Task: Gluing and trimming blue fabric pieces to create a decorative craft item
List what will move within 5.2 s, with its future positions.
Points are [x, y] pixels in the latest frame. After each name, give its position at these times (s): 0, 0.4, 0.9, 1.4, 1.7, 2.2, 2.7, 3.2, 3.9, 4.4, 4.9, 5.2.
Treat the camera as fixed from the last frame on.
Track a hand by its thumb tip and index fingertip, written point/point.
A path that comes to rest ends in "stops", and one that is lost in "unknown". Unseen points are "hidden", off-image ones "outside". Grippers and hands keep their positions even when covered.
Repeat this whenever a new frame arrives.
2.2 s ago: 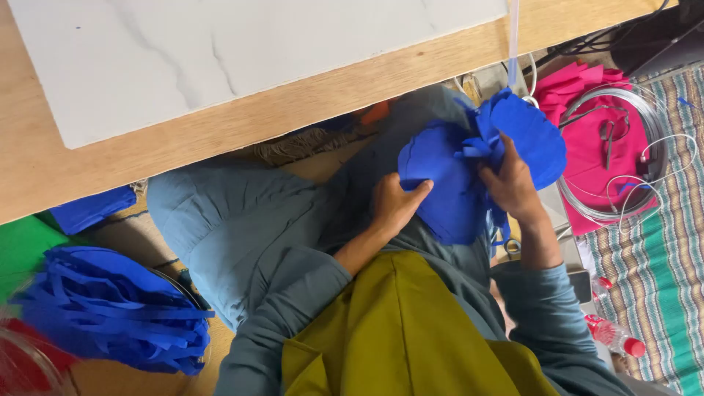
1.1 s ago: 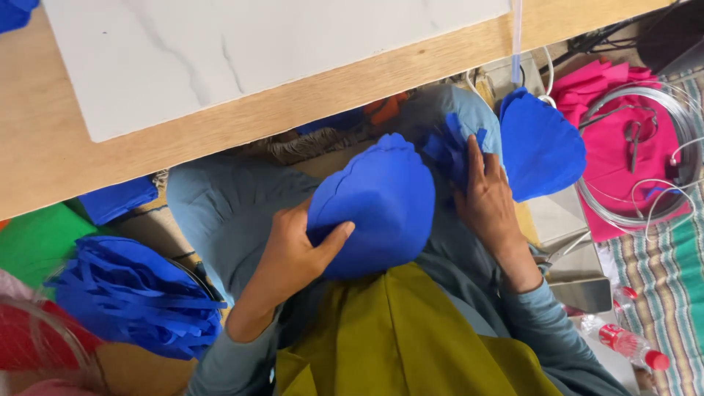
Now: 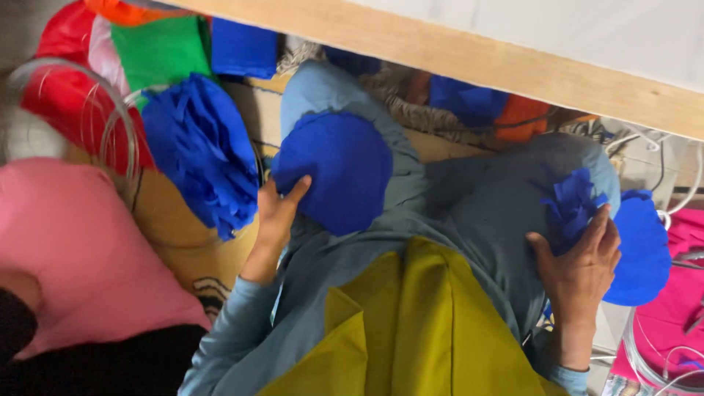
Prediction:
blue fabric petal: hidden hidden hidden hidden hidden hidden hidden [328, 189] [323, 194] [510, 193] outside outside
left hand: [306, 182]/[299, 171] [291, 165]/[273, 151] [280, 162]/[278, 158] [277, 162]/[277, 144] [277, 161]/[270, 143] [285, 167]/[284, 162] [287, 168]/[286, 143] [295, 158]/[300, 154] [281, 148]/[304, 153] [277, 156]/[271, 140] [295, 25]/outside outside
right hand: [531, 238]/[607, 207] [528, 239]/[609, 211] [523, 237]/[609, 209] [521, 239]/[597, 207] [520, 237]/[599, 206] [527, 236]/[600, 204] [515, 224]/[578, 185] [348, 188]/[360, 142] [330, 195]/[329, 201] [607, 150]/[612, 103] outside [584, 73]/outside

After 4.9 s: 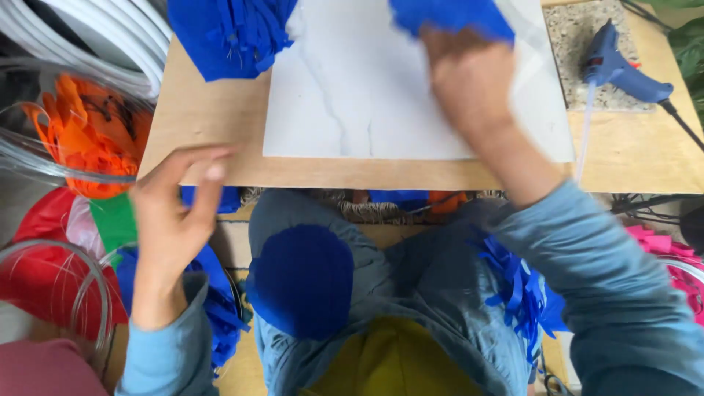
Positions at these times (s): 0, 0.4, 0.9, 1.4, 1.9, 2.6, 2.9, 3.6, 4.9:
blue fabric petal: [451, 17] [458, 70] [498, 95] stops
thin metal wire: hidden hidden hidden hidden hidden hidden hidden [602, 244] [549, 284]
left hand: [225, 172]/[231, 151] [427, 92]/[438, 72] [451, 104]/[456, 78] unknown
right hand: [446, 30]/[449, 39] [433, 155]/[441, 110] [602, 284]/[601, 251] [562, 251]/[557, 243] [521, 228]/[523, 231] [541, 219]/[543, 220] [536, 222]/[538, 220] [701, 286]/outside [634, 254]/[632, 251]

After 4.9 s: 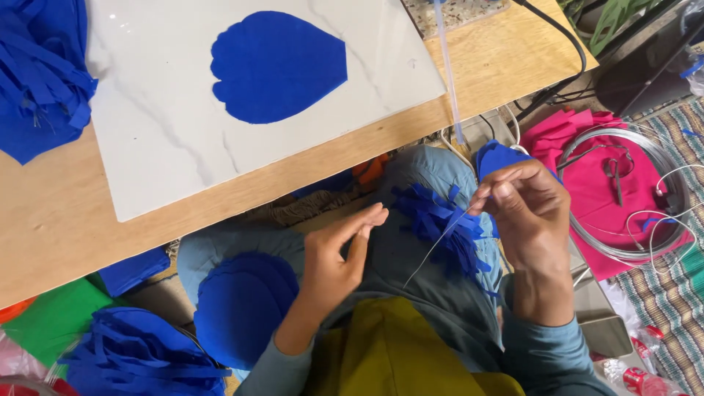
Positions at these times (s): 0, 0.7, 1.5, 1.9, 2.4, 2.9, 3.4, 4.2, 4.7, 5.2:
blue fabric petal: [277, 67] [277, 67] [277, 67] [277, 67] [277, 67] [277, 67] [277, 67] [277, 67] [277, 67] [232, 66]
thin metal wire: [440, 240] [341, 187] [336, 188] [341, 197] [339, 209] [339, 210] [335, 203] [337, 197] [377, 171] [351, 82]
left hand: [375, 232]/[392, 208] [354, 191]/[350, 180] [334, 188]/[327, 175] [317, 180]/[313, 166] [307, 180]/[301, 168] [303, 182]/[298, 171] [313, 193]/[295, 163] [336, 206]/[294, 151] [294, 122]/[258, 71] [250, 97]/[248, 69]
right hand: [499, 182]/[498, 178] [364, 221]/[366, 211] [355, 221]/[358, 209] [375, 227]/[368, 222] [370, 234]/[362, 228] [367, 231]/[360, 225] [367, 226]/[360, 220] [362, 217]/[357, 212] [385, 192]/[380, 184] [382, 147]/[383, 135]

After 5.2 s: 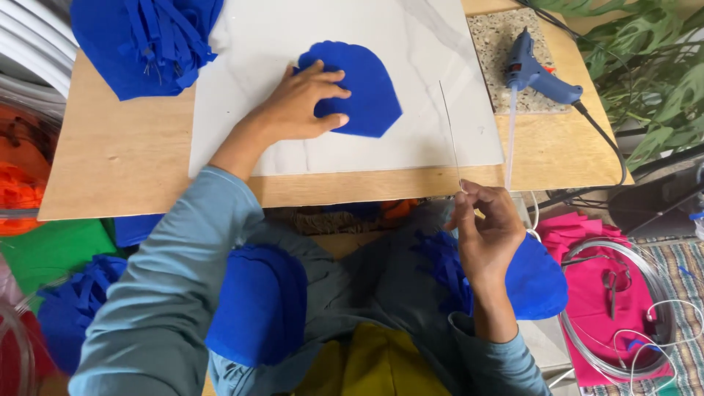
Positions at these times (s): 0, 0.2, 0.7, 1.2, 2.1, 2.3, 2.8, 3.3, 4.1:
thin metal wire: [451, 134] [430, 126] [425, 129] [425, 131] [414, 129] [416, 130] [406, 137] [440, 143] [392, 92]
left hand: [347, 116]/[352, 93] [388, 120]/[394, 111] [429, 175]/[431, 159] [424, 173]/[429, 162] [420, 157]/[419, 146] [418, 158]/[419, 144] [404, 141]/[409, 124] [374, 84]/[370, 77] [370, 101]/[371, 86]
right hand: [458, 195]/[462, 185] [443, 187]/[447, 180] [434, 193]/[436, 194] [430, 194]/[433, 195] [427, 195]/[428, 196] [424, 197]/[426, 199] [417, 201]/[419, 202] [446, 195]/[447, 196] [420, 123]/[415, 118]

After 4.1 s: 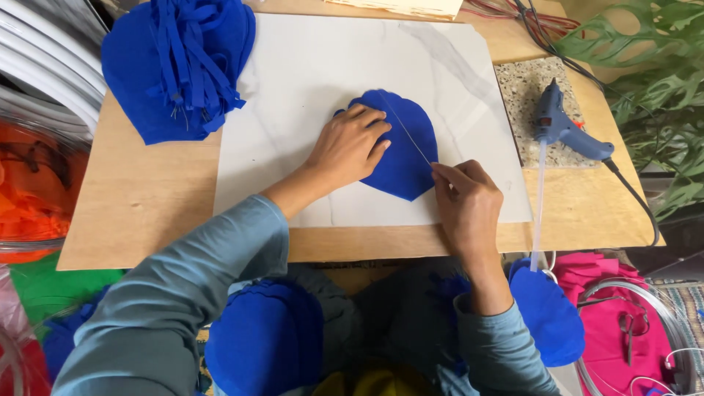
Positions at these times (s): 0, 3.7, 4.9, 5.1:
thin metal wire: [408, 134] [417, 156] stops
narrow blue fabric strip: hidden [621, 347] [451, 173] [462, 180]
left hand: [384, 141]/[386, 126] [386, 157]/[387, 142] [385, 155]/[394, 123] [385, 155]/[394, 124]
right hand: [439, 173]/[433, 168] [637, 369]/[631, 357] [463, 197]/[458, 193] [484, 199]/[468, 195]

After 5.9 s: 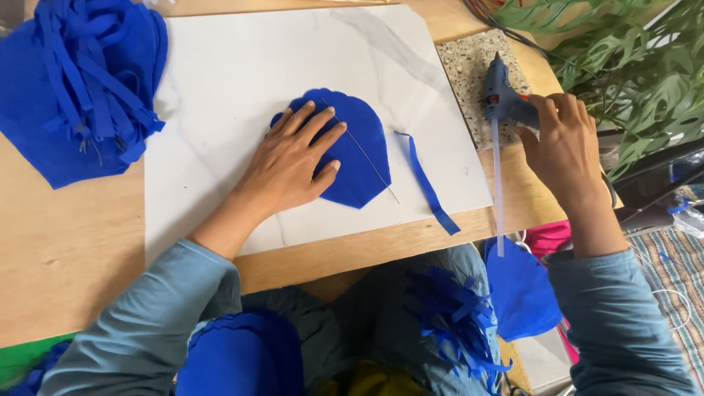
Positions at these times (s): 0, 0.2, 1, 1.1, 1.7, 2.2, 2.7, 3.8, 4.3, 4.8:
blue hot glue gun: [506, 99] [507, 95] outside outside [361, 69] [352, 72] [351, 72] [360, 74] [430, 111] [516, 103]
right hand: [524, 130]/[531, 96] [524, 122]/[527, 87] outside/[607, 15] outside/[561, 17] [364, 88]/[384, 92] [356, 92]/[380, 93] [353, 91]/[382, 90] [369, 93]/[388, 80] [455, 105]/[449, 92] [539, 132]/[530, 89]

